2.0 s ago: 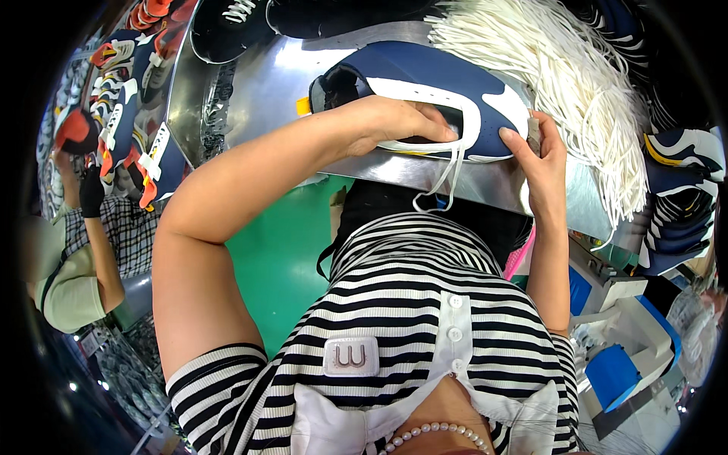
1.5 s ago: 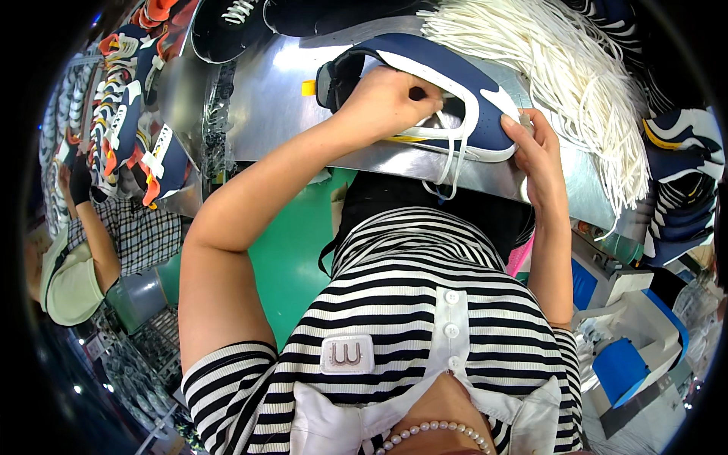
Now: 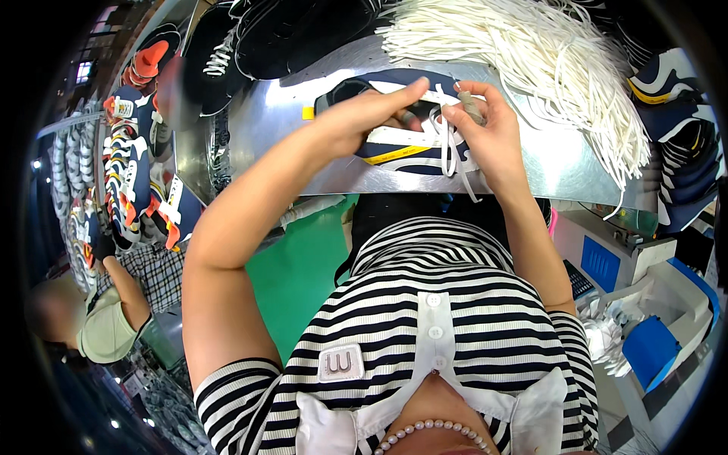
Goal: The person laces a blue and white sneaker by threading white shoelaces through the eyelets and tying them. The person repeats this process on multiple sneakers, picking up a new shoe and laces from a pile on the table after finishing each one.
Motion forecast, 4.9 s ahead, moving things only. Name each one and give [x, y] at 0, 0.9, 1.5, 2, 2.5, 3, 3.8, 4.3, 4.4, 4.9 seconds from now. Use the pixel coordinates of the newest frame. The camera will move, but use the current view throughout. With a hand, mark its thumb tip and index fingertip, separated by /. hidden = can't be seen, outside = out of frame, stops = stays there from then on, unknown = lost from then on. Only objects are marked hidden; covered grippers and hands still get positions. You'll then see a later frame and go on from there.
navy and white sneaker upper: [409, 125] [412, 121] [405, 124] [405, 136] [413, 142] [410, 140] [402, 146] [396, 155] [394, 156] [394, 146]
white shoelace: [447, 136] [450, 157] [449, 151] [306, 117] [446, 141] [440, 136] [416, 163] [434, 155] [430, 158] [425, 156]
lacing hook tool with taped handle: [471, 107] [470, 129] [452, 93] [460, 84] [462, 151] [453, 173] [441, 155] [442, 117] [439, 118] [456, 147]
left hand: [431, 86]/[418, 124] [430, 127]/[430, 130] [434, 126]/[429, 106] [139, 195]/[145, 134] [424, 160]/[408, 141] [425, 169]/[412, 152] [427, 189]/[417, 177] [422, 156]/[379, 109] [413, 146]/[380, 115] [406, 145]/[383, 124]
right hand: [444, 112]/[455, 91] [461, 125]/[464, 126] [452, 97]/[452, 89] [452, 85]/[460, 77] [461, 159]/[463, 142] [451, 176]/[459, 164] [429, 165]/[424, 151] [418, 128]/[416, 124] [416, 126]/[414, 122] [438, 149]/[445, 141]

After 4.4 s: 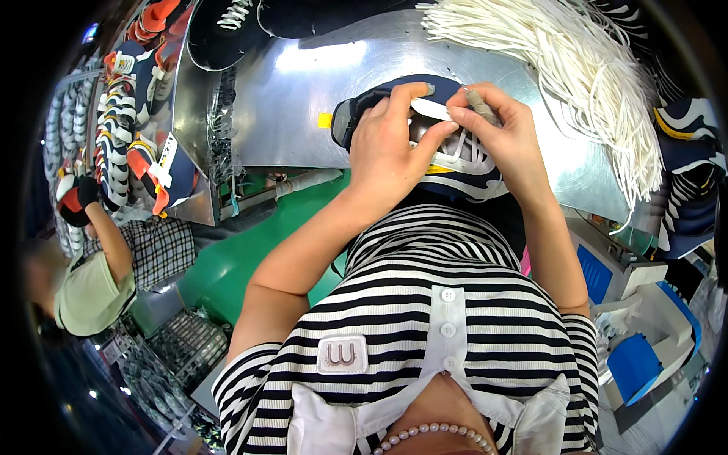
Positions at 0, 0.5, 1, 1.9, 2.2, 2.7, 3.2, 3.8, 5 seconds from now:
navy and white sneaker upper: [425, 136] [428, 127] [442, 123] [441, 81] [467, 68] [452, 98] [442, 105] [449, 103] [432, 120]
white shoelace: [464, 146] [458, 143] [466, 140] [477, 148] [484, 105] [489, 166] [489, 105] [488, 105] [468, 166]
lacing hook tool with taped handle: [480, 107] [494, 140] [500, 134] [483, 247] [545, 159] [519, 171] [527, 95] [509, 154] [480, 118]
left hand: [447, 130]/[416, 92] [439, 127]/[419, 101] [434, 121]/[418, 88] [452, 102]/[445, 87] [473, 110]/[467, 98] [461, 120]/[459, 101] [466, 137]/[452, 115] [472, 132]/[453, 116] [444, 152]/[446, 146]
right hand: [455, 109]/[453, 106] [475, 138]/[483, 131] [491, 138]/[496, 125] [481, 244]/[474, 225] [518, 147]/[515, 139] [491, 169]/[485, 159] [502, 85]/[503, 76] [500, 151]/[505, 150] [472, 129]/[474, 118]

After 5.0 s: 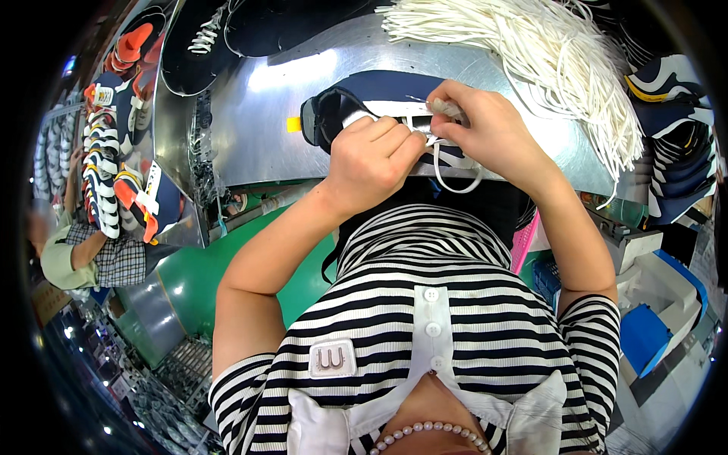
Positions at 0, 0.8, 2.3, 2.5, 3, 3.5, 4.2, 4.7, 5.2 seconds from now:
navy and white sneaker upper: [400, 118] [427, 122] [411, 121] [416, 120] [418, 118] [419, 118] [417, 117] [409, 115] [405, 120]
white shoelace: [441, 159] [511, 119] [433, 142] [447, 128] [439, 123] [432, 122] [431, 131] [440, 104] [426, 105]
lacing hook tool with taped handle: [447, 110] [679, 87] [445, 112] [493, 101] [479, 107] [456, 121] [489, 162] [460, 141] [456, 123]
left hand: [417, 149]/[416, 142] [431, 162]/[433, 152] [414, 122]/[411, 95] [425, 117]/[408, 83] [431, 118]/[406, 74] [434, 112]/[417, 78] [409, 129]/[398, 92] [420, 107]/[407, 88] [421, 143]/[400, 120]

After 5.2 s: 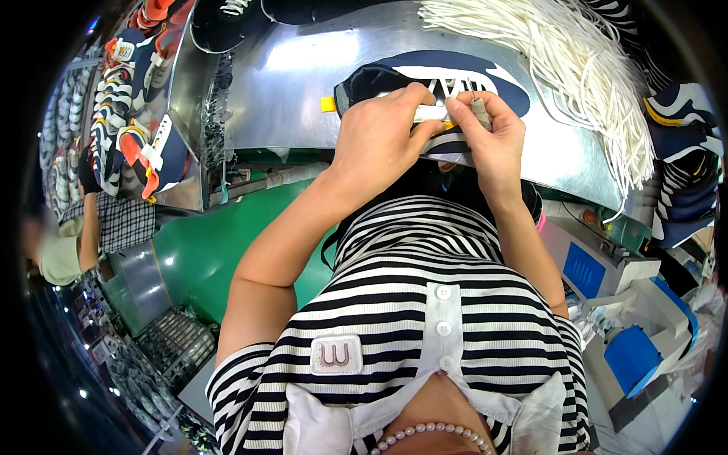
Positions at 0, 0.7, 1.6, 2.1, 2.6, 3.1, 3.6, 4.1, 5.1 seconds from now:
navy and white sneaker upper: [432, 100] [436, 91] [439, 109] [446, 108] [398, 104] outside stops
white shoelace: [453, 91] [454, 95] [463, 115] [469, 114] [429, 97] hidden hidden hidden hidden
lacing hook tool with taped handle: [480, 113] [467, 126] [498, 97] [511, 113] [492, 98] [493, 104] [497, 92] [575, 70] hidden
navy and white sneaker upper: hidden hidden hidden hidden hidden hidden hidden [374, 8] [349, 4]
stack of black-lined sneaker uppers: [316, 9] [316, 9] [316, 9] [316, 9] [316, 9] [316, 9] [316, 9] outside outside
left hand: [444, 127]/[426, 101] [444, 132]/[447, 113] [442, 105]/[427, 87] [450, 100]/[442, 79] [338, 125]/[352, 110] outside outside outside outside
right hand: [453, 102]/[452, 104] [451, 125]/[458, 128] [487, 99]/[491, 95] [499, 117]/[501, 111] [469, 99]/[468, 97] [477, 101]/[476, 100] [478, 90]/[481, 86] [555, 53]/[556, 54] unknown

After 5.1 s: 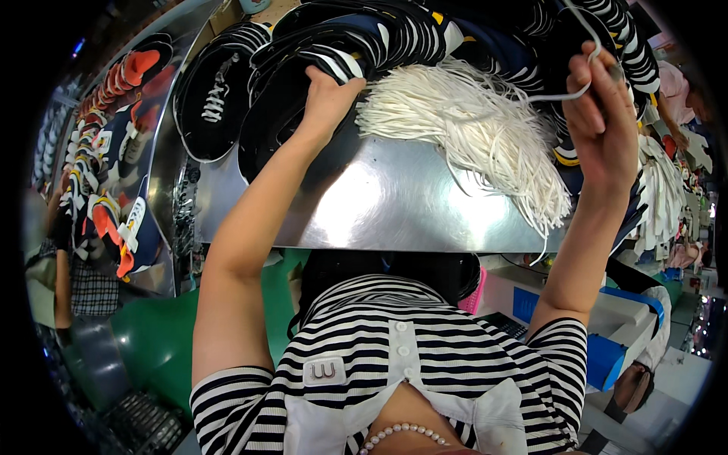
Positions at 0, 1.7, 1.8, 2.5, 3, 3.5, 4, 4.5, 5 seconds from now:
lacing hook tool with taped handle: [612, 71] [439, 161] [443, 163] [420, 205] [414, 194] [452, 173] [431, 205] [453, 291] [443, 168]
navy and white sneaker upper: [296, 114] [368, 193] [369, 191] [366, 187] [350, 193] [358, 184] [363, 179] [377, 176] [374, 206]
white shoelace: [544, 98] [411, 194] [414, 193] [401, 204] [389, 214] [388, 216] [397, 209] [421, 222] [414, 199]
stack of black-lined sneaker uppers: [301, 105] [285, 138] stops
left hand: [360, 77]/[320, 72] [391, 168]/[396, 177] [389, 167]/[397, 175] [390, 187]/[389, 177] [390, 201]/[392, 185] [378, 175]/[377, 176] [375, 207]/[371, 192] [374, 193]/[372, 176] [392, 209]/[386, 195]
right hand: [602, 69]/[582, 44] [419, 154]/[414, 153] [419, 158]/[414, 158] [405, 202]/[407, 199] [409, 195]/[412, 195] [429, 179]/[439, 156] [413, 196]/[416, 195] [439, 293]/[440, 287] [422, 169]/[415, 165]

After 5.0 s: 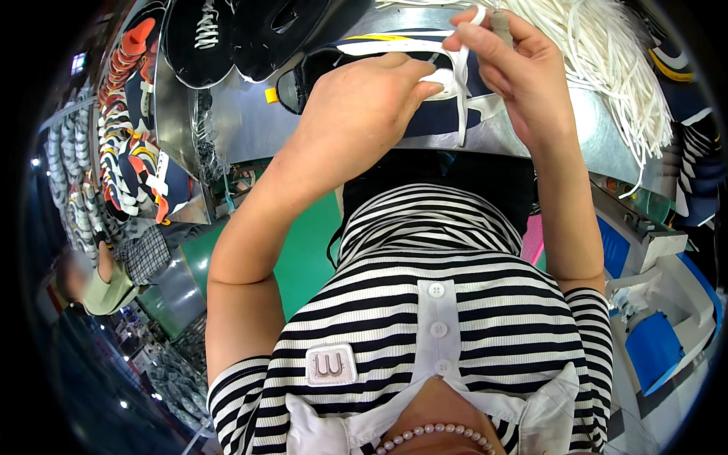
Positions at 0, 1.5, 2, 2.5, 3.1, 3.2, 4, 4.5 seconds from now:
lacing hook tool with taped handle: [500, 30] [473, 92] [551, 90] [528, 71] [572, 83] [574, 87] [503, 63] [477, 69]
navy and white sneaker upper: [404, 86] [413, 79] [403, 70] [401, 73] [443, 64] [445, 76] [402, 69] [401, 91]
white shoelace: [461, 74] [463, 63] [450, 156] [445, 131] [330, 51] [312, 79] [461, 72] [445, 89]
left hand: [429, 89]/[423, 72] [445, 101]/[443, 83] [415, 120]/[429, 107] [418, 92]/[415, 90] [189, 93]/[187, 90] [155, 131]/[156, 131] [407, 72]/[394, 57] [442, 52]/[435, 75]
right hand: [465, 30]/[457, 26] [463, 105]/[473, 99] [544, 69]/[550, 59] [479, 64]/[508, 49] [529, 63]/[550, 58] [537, 70]/[550, 66] [473, 59]/[473, 48] [451, 69]/[467, 51]

